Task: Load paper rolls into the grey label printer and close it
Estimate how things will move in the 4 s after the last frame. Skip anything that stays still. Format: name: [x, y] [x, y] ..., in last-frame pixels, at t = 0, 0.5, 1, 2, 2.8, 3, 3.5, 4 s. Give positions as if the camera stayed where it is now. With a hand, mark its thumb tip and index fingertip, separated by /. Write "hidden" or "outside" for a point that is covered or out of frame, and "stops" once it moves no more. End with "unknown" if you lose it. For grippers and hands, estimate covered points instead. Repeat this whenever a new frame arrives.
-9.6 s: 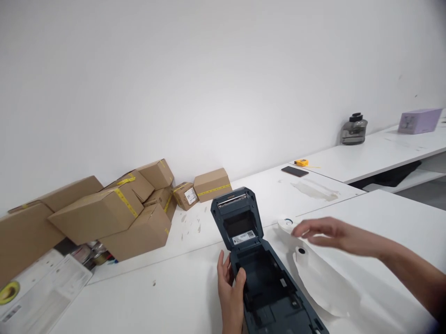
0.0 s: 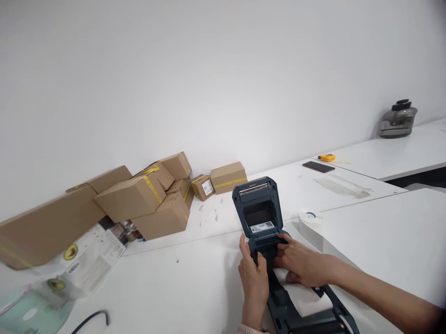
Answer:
grey label printer: [279, 264] [276, 254] [276, 251] [276, 259] [270, 257] [272, 258] [274, 254] [287, 275]
large white paper roll: [309, 225] [309, 225] [309, 225] hidden [276, 268] [276, 270] [281, 266] [281, 266]
left hand: [259, 254]/[243, 235] [258, 251]/[243, 237] [258, 251]/[245, 238] [257, 256]/[261, 251] [255, 258]/[258, 252] [255, 257]/[258, 252] [257, 256]/[260, 251] [234, 253]/[237, 249]

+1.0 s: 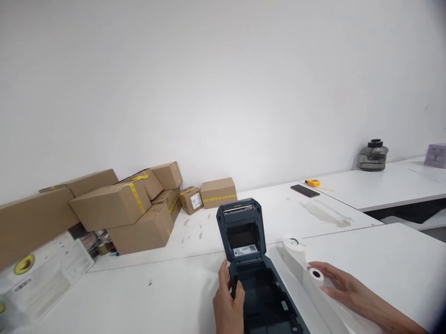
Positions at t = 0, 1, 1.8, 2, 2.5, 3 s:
grey label printer: [256, 280] [255, 290] [249, 287] [251, 288] [253, 283] [262, 312]
large white paper roll: [294, 253] hidden [253, 301] [254, 303] [259, 298] [259, 298]
left hand: [237, 279]/[226, 262] [235, 284]/[240, 279] [233, 287]/[238, 280] [234, 286]/[238, 280] [236, 285]/[239, 278] [212, 279]/[216, 274]

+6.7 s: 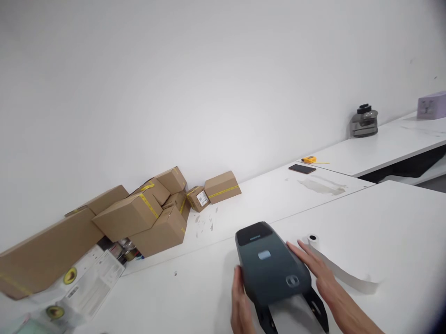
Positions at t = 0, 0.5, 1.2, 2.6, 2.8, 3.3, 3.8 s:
grey label printer: [273, 271] [263, 256] [261, 254] [261, 253] [260, 251] [261, 252] [264, 258]
large white paper roll: [266, 264] [266, 264] [266, 264] [290, 224] [281, 225] stops
small white paper roll: [313, 243] [313, 243] [313, 243] [313, 243] [313, 243] [313, 243] [301, 236]
right hand: [311, 273]/[289, 246] [257, 190]/[244, 192] [256, 218]/[254, 222] [300, 231]/[282, 214] [291, 232]/[276, 218] [306, 224]/[293, 217] [316, 236]/[292, 239]

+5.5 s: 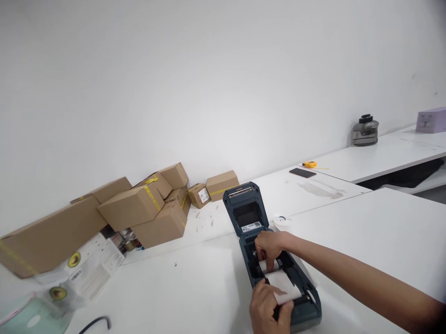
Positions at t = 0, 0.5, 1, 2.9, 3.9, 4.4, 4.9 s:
grey label printer: [270, 260] [271, 260] [271, 259] [270, 268] [266, 256] [265, 256] [262, 252]
right hand: [271, 271]/[264, 263] [245, 182]/[240, 178] [280, 242]/[268, 237] [288, 289]/[273, 273] [254, 197]/[252, 184] [269, 259]/[269, 262] unknown

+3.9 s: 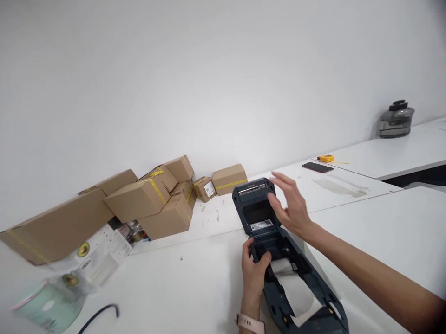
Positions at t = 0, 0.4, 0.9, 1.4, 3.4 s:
grey label printer: [280, 260] [279, 260] [274, 255] [275, 253] [274, 251]
left hand: [268, 251]/[255, 239] [266, 252]/[255, 240] [260, 251]/[242, 238] [261, 250]/[242, 238] [255, 251]/[259, 246]
right hand: [271, 196]/[269, 180] [282, 262]/[281, 264] unknown

